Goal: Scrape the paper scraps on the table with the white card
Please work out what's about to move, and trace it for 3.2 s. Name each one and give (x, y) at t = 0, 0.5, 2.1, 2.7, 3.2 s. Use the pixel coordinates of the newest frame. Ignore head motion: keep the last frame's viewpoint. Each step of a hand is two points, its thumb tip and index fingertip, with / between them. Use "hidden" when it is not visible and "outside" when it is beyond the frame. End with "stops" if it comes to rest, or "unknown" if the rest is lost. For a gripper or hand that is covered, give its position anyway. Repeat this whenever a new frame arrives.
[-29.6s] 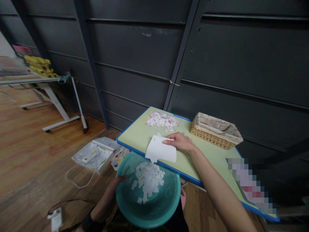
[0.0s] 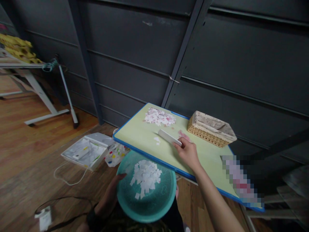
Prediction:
white card: (169, 138) (162, 153) (171, 124) stops
teal plastic basin: hidden (144, 184) hidden (157, 201) (157, 200)
small clump of white paper scraps: (157, 140) (151, 156) hidden hidden hidden
right hand: (175, 144)/(178, 148) (169, 158)/(173, 163) (176, 124)/(177, 128) stops

